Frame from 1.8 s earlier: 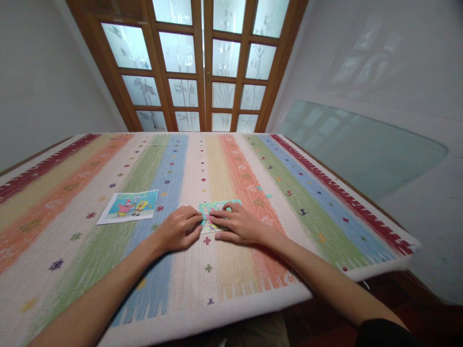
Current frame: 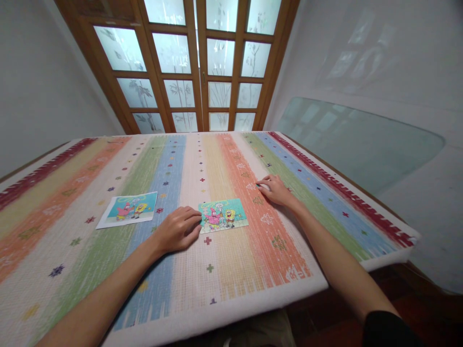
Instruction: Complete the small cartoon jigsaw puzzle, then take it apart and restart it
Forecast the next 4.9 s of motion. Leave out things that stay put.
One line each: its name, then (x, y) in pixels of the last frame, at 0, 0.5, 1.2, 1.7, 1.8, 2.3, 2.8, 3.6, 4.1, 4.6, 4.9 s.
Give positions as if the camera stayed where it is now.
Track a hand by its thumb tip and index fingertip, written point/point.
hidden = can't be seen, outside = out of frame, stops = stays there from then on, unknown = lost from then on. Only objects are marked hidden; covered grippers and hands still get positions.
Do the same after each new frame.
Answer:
teal jigsaw piece: (258, 186) (257, 188) (233, 215) (217, 219) (212, 220) hidden hidden hidden hidden hidden hidden
teal jigsaw piece: (268, 194) (268, 194) (268, 194) (268, 194) (268, 194) (268, 194) (268, 194) (270, 194) (270, 194) (241, 202) (225, 210)
right hand: (259, 187)/(256, 186) (255, 190)/(255, 189) (233, 217)/(236, 219) (221, 226)/(214, 224) (217, 229)/(209, 226) (214, 241)/(206, 230) (209, 248)/(208, 231) (246, 195)/(243, 194) (270, 196)/(268, 195) (241, 203)/(241, 204) (227, 211)/(223, 214)

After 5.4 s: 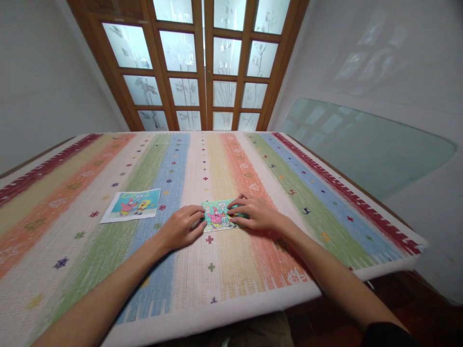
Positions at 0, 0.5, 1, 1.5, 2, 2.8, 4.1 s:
teal jigsaw piece: (228, 211) (211, 210) (208, 210) (207, 210) (206, 210) hidden hidden
left hand: (205, 223)/(207, 221) (205, 222)/(207, 220) (205, 222)/(207, 220) (205, 222)/(207, 220) (205, 222)/(208, 220) (206, 223)/(213, 216) (203, 226)/(204, 202)
right hand: (231, 222)/(226, 219) (215, 232)/(209, 214) (211, 231)/(206, 215) (211, 231)/(207, 216) (209, 232)/(205, 217) (242, 229)/(230, 202) (244, 228)/(235, 203)

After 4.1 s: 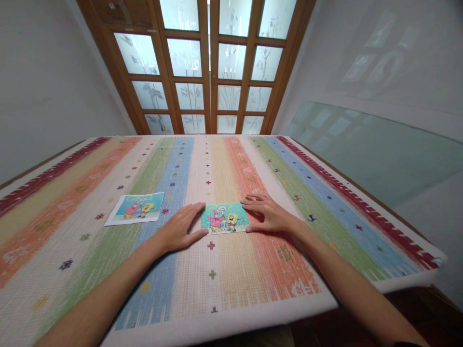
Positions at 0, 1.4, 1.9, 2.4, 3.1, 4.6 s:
cartoon reference picture card: (136, 208) hidden (149, 209) (173, 198) (202, 185) (219, 193)
right hand: (246, 234)/(238, 208) (247, 211)/(244, 206) (246, 212)/(243, 206) (246, 213)/(242, 207) (244, 225)/(240, 208) (242, 227)/(239, 211)

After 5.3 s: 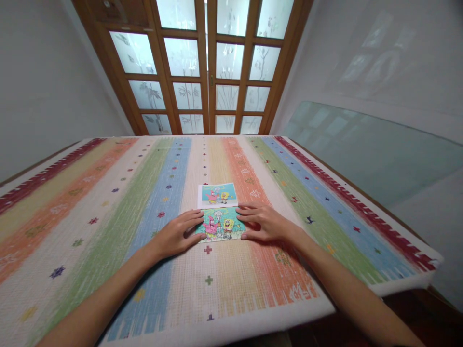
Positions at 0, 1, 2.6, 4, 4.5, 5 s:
left hand: (204, 236)/(207, 221) (202, 237)/(207, 221) (198, 238)/(205, 216) (201, 234)/(202, 210) (204, 232)/(205, 211) (207, 231)/(209, 211)
right hand: (241, 240)/(236, 224) (240, 237)/(235, 228) (242, 234)/(244, 227) (242, 232)/(238, 223) (240, 229)/(236, 218) (238, 229)/(235, 218)

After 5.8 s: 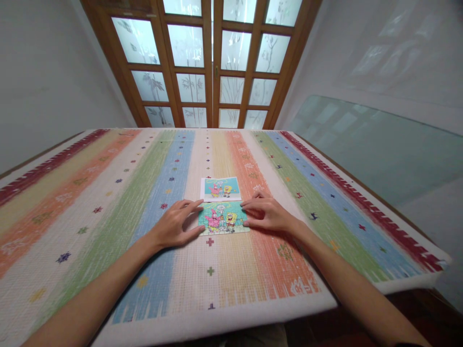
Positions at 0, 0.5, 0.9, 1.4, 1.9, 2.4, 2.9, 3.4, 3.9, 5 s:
left hand: (201, 227)/(205, 201) (207, 226)/(210, 201) (212, 222)/(213, 202) (209, 221)/(212, 201) (204, 228)/(207, 203) (206, 225)/(207, 200) (204, 229)/(206, 201) stops
right hand: (244, 224)/(240, 213) (238, 225)/(235, 215) (233, 220)/(231, 218) (236, 220)/(232, 212) (241, 225)/(237, 210) (240, 223)/(235, 211) (245, 227)/(239, 206) (245, 226)/(238, 208) stops

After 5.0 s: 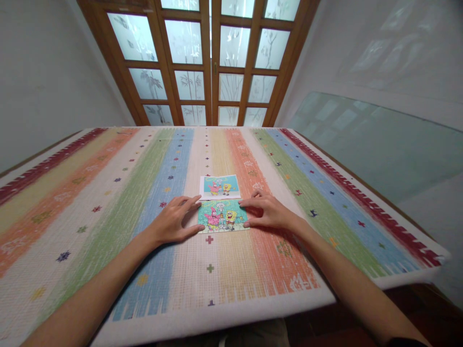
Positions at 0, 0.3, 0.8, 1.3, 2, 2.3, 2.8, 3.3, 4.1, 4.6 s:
small cartoon jigsaw puzzle: (223, 216) (223, 216) (223, 216) (223, 216) (221, 217) (221, 216) (221, 216) (222, 216) (265, 213) (263, 189)
left hand: (201, 226)/(204, 197) (202, 225)/(204, 199) (205, 224)/(206, 198) (207, 222)/(207, 199) (207, 223)/(221, 207) (209, 219)/(217, 200) (187, 204)/(197, 198) (189, 204)/(195, 197) (193, 207)/(197, 200) (193, 207)/(197, 199)
right hand: (245, 225)/(237, 208) (244, 225)/(236, 207) (240, 224)/(236, 208) (238, 222)/(234, 211) (233, 221)/(220, 215) (232, 220)/(220, 215) (236, 213)/(225, 204) (205, 246)/(203, 219) (257, 232)/(247, 214) (256, 196)/(247, 188)

